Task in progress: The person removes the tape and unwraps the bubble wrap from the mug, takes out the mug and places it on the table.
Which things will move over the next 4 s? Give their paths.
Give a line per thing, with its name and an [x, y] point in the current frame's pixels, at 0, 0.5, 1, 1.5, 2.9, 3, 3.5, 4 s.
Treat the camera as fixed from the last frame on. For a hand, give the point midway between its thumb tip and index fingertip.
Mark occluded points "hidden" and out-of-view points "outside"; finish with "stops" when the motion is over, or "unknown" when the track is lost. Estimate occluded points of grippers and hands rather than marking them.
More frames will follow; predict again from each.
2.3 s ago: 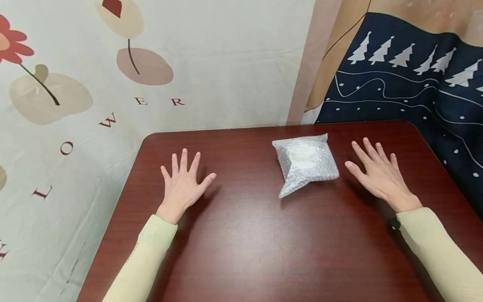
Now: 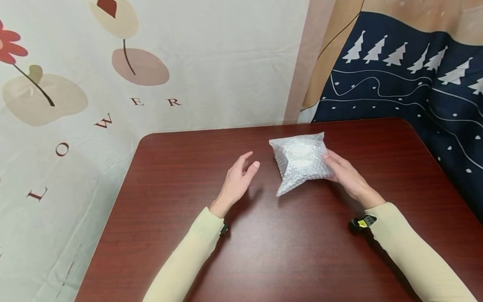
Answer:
clear bubble wrap sheet: [301, 160] [296, 162] [281, 168] [274, 171] stops
gray mug with white interior: [300, 155] [296, 157] [281, 165] [274, 168] stops
right hand: [318, 152] [308, 156] [294, 162] [286, 166] [274, 187] stops

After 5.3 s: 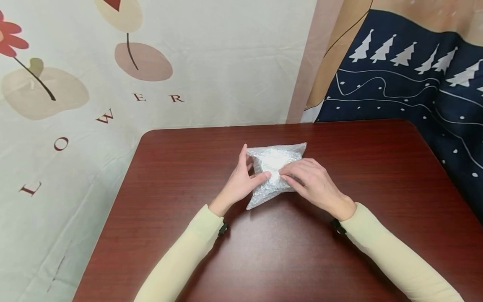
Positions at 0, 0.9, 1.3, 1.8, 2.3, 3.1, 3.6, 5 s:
clear tape strip: hidden hidden hidden [284, 133] [281, 126] [279, 118] [282, 119] hidden
right hand: [274, 177] [277, 159] [278, 145] [280, 128] [277, 116] [274, 107] [280, 113] [286, 157]

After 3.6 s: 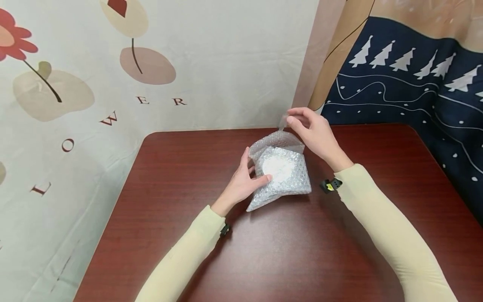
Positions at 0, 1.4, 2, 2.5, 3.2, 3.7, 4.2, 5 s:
clear tape strip: [283, 122] hidden hidden hidden hidden [265, 112] stops
left hand: [252, 161] [249, 151] [245, 137] [242, 134] [235, 131] [235, 129] [253, 151] [258, 154]
right hand: [281, 117] [286, 159] stops

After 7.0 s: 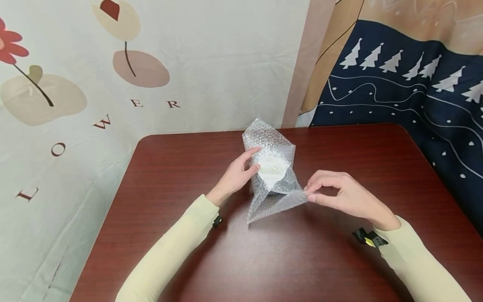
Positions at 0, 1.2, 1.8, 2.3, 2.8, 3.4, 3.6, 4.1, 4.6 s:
clear bubble wrap sheet: [272, 174] [272, 184] [274, 189] [276, 190] [276, 190] [276, 191] [275, 191] stops
right hand: [302, 200] [294, 236] [298, 229] [289, 167] [278, 167] stops

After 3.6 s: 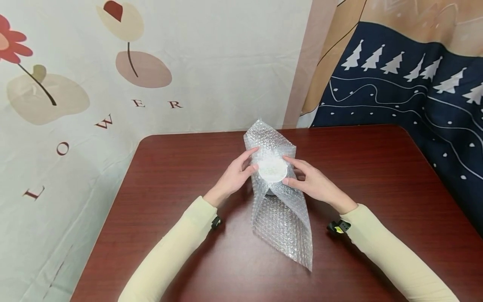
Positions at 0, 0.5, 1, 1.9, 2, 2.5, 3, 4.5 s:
clear bubble wrap sheet: [277, 191] [276, 192] [274, 192] [269, 192] stops
left hand: [252, 156] [244, 157] [233, 155] [214, 163] [209, 165] [196, 168] [198, 180] [202, 185]

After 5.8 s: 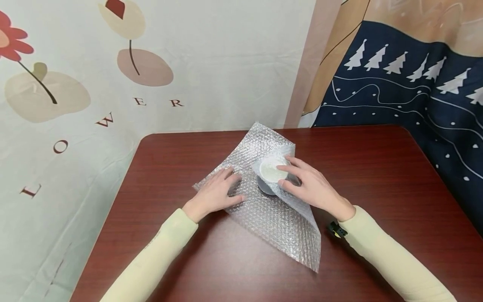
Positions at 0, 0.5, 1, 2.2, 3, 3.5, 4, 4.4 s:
clear bubble wrap sheet: [268, 194] [268, 195] [270, 196] [277, 196] stops
left hand: [236, 186] [247, 168] [253, 166] stops
right hand: [273, 176] [268, 180] [272, 178] [310, 167] [338, 156] [344, 166] [346, 175] [345, 178]

